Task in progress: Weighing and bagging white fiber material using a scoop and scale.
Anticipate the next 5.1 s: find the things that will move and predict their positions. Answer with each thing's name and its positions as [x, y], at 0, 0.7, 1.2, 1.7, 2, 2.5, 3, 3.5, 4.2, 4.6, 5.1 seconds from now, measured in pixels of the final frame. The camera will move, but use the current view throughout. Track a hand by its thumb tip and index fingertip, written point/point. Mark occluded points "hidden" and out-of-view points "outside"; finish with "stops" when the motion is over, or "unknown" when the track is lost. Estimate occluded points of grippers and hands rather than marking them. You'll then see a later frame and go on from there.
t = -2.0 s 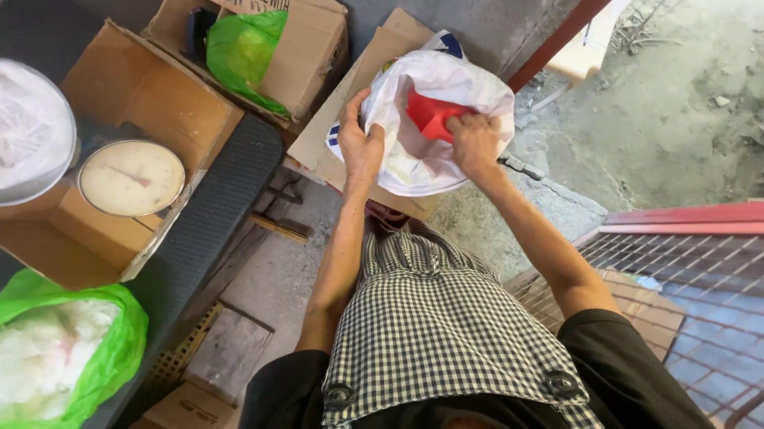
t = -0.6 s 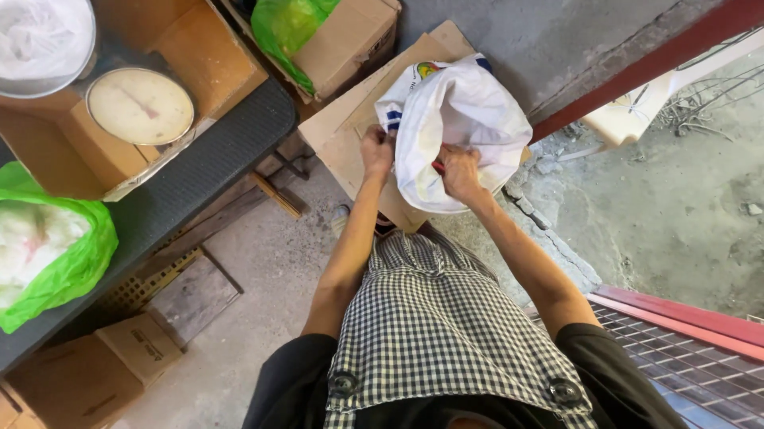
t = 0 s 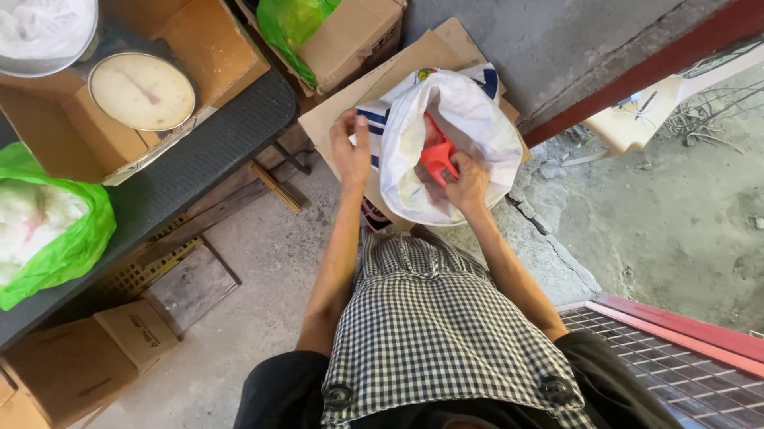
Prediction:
red plastic scoop cut from a jug: [438, 157] [450, 154] [455, 148] [466, 136] [467, 145] [464, 144] [433, 140] [326, 141] [178, 148] [110, 102] [57, 17]
white woven sack with blue stripes: [442, 143] [430, 132] [434, 117] [436, 114] [443, 113] [431, 115] [389, 133] [330, 129] stops
left hand: [361, 120]/[351, 113] [373, 132]/[372, 91] [375, 111]/[365, 72] [385, 126]/[374, 78] [411, 120]/[395, 98] [406, 147]/[404, 132] [368, 152]/[346, 135] [278, 179]/[253, 165] [163, 198]/[134, 189] [128, 183]/[100, 171] [14, 116]/outside
right hand: [445, 173]/[452, 165] [461, 177]/[469, 168] [468, 174]/[478, 170] [481, 157]/[491, 152] [485, 168]/[495, 164] [483, 167]/[491, 163] [453, 162]/[463, 159] [350, 162]/[356, 155] [209, 161]/[211, 155] [151, 112]/[151, 108] [92, 18]/outside

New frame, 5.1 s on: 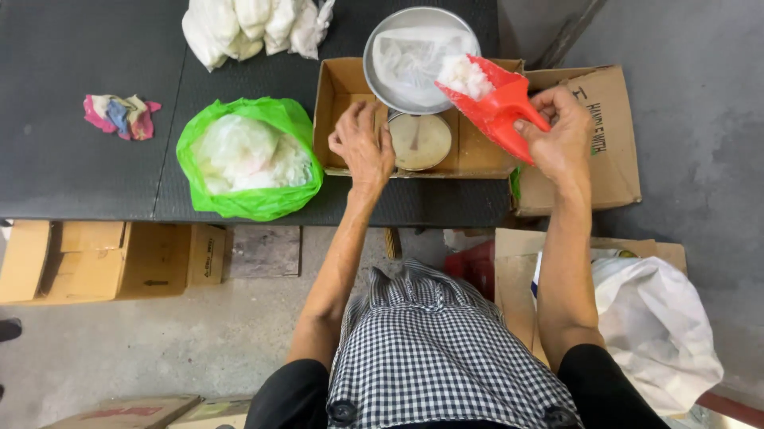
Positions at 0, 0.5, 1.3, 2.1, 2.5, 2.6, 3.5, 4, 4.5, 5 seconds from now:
red plastic scoop cut from a jug: [495, 107] [462, 93] [431, 73] [436, 69] [410, 48] [408, 41] [401, 37] [461, 106] [464, 157] [538, 292]
left hand: [385, 128]/[376, 103] [379, 72]/[365, 45] [375, 64]/[372, 57] [426, 89]/[419, 42] [403, 46]/[399, 35] [389, 40]/[384, 32] [379, 42]/[373, 34] [438, 98]/[445, 83] [466, 193]/[484, 185] [536, 311]/[554, 304]
right hand: [518, 124]/[532, 109] [483, 103]/[488, 66] [453, 70]/[432, 56] [434, 42]/[427, 44] [429, 5]/outside [473, 19]/outside [460, 83]/[464, 76] [528, 112]/[535, 97] [462, 207]/[494, 187] [523, 317]/[541, 325]

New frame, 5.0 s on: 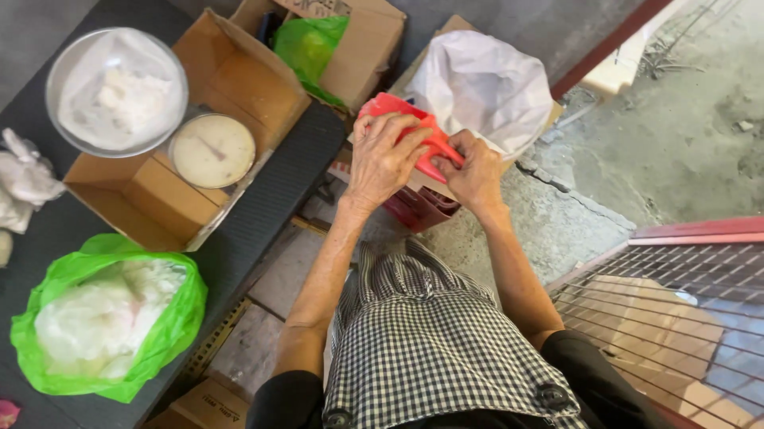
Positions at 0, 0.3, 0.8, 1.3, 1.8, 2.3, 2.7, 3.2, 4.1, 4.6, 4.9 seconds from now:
red plastic scoop cut from a jug: [415, 133] [526, 116] [529, 99] [515, 113] [520, 120] [544, 101] [546, 109] [546, 108] [547, 99] [544, 103] [549, 99]
white woven sack with blue stripes: [483, 93] [483, 93] [518, 72] [495, 88] [541, 60] [558, 72] [570, 70] [566, 69] [513, 90] [522, 86] [550, 72]
left hand: [424, 147]/[426, 129] [444, 128]/[436, 107] [482, 82]/[434, 52] [447, 97]/[423, 82] [529, 80]/[514, 53] [508, 81]/[489, 59] [545, 69]/[528, 40] [557, 62]/[549, 22] [445, 109]/[431, 114] [443, 99]/[440, 98] [491, 70]/[470, 65]
right hand: [434, 159]/[449, 150] [539, 144]/[557, 139] [543, 112]/[544, 103] [533, 123]/[530, 120] [527, 132]/[526, 115] [560, 119]/[562, 104] [549, 137]/[560, 115] [541, 130]/[551, 104] [538, 131]/[557, 112] [534, 130]/[549, 113] [537, 120]/[555, 103]

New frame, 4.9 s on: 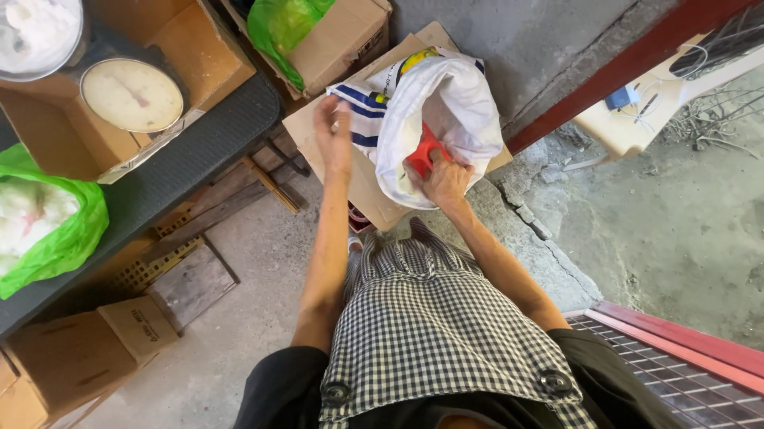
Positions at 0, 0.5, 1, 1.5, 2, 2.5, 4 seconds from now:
red plastic scoop cut from a jug: [424, 151] [433, 157] [431, 172] [427, 146] [444, 154] [444, 155] [420, 149]
white woven sack with blue stripes: [430, 125] [419, 114] [436, 119] [413, 111] [415, 106] [435, 97] [385, 92]
left hand: [347, 109]/[335, 97] [386, 117]/[357, 78] [410, 152]/[400, 125] [366, 123]/[351, 97] [377, 111]/[349, 86] [423, 117]/[413, 82] [393, 155]/[390, 153]
right hand: [404, 169]/[432, 156] [441, 180]/[458, 159] [426, 179]/[443, 160] [428, 170]/[444, 157] [452, 176]/[464, 167] [446, 174]/[451, 166] [436, 171]/[446, 164]

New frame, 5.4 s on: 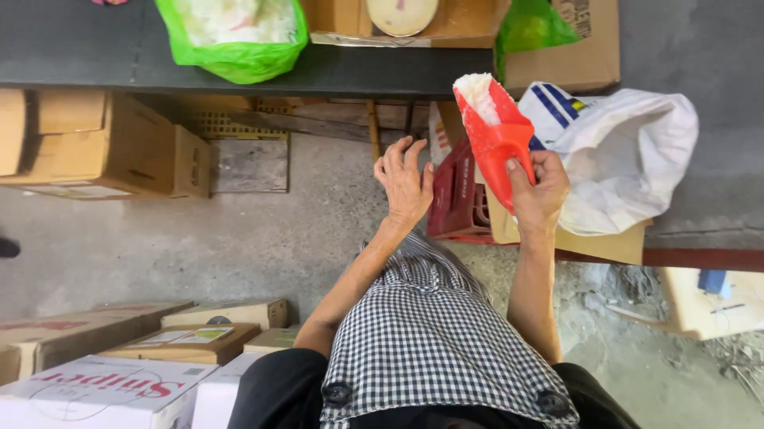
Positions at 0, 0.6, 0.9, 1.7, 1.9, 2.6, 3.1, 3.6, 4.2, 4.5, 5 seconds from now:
red plastic scoop cut from a jug: [497, 137] [457, 28] outside outside outside outside outside outside outside outside outside
left hand: [429, 168]/[422, 143] [400, 111]/[389, 82] [418, 42]/outside outside outside outside outside outside outside outside outside
right hand: [512, 162]/[522, 161] [481, 42]/[495, 29] outside outside outside outside outside outside outside outside outside

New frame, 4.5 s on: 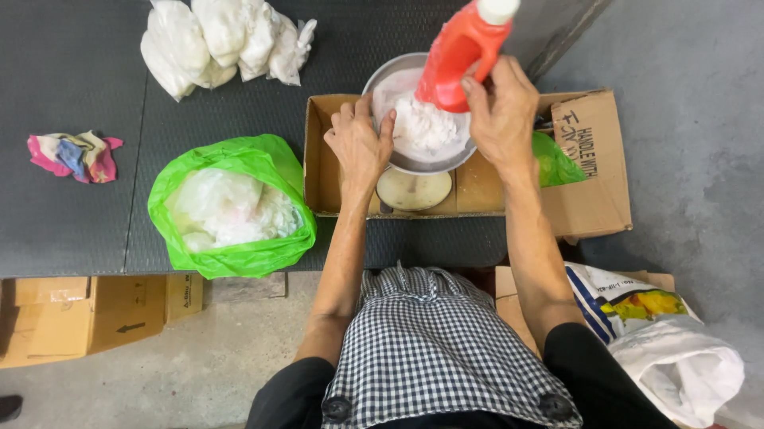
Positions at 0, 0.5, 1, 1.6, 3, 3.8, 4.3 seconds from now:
red plastic scoop cut from a jug: [462, 57] [497, 87] [497, 118] [620, 251] [668, 390] [703, 393] [667, 403]
white woven sack with blue stripes: [663, 346] [663, 346] [663, 346] [663, 346] [729, 392] [709, 375] [761, 403]
left hand: [390, 113]/[369, 94] [382, 120]/[373, 98] [392, 141]/[379, 115] [570, 308]/[574, 293] [681, 386]/[696, 359] [658, 356]/[667, 325] [750, 403]/outside
right hand: [473, 77]/[480, 73] [518, 86]/[518, 85] [563, 153]/[550, 151] [668, 328]/[653, 314] [654, 413]/[686, 412] [680, 395]/[684, 388] [645, 403]/[651, 400]

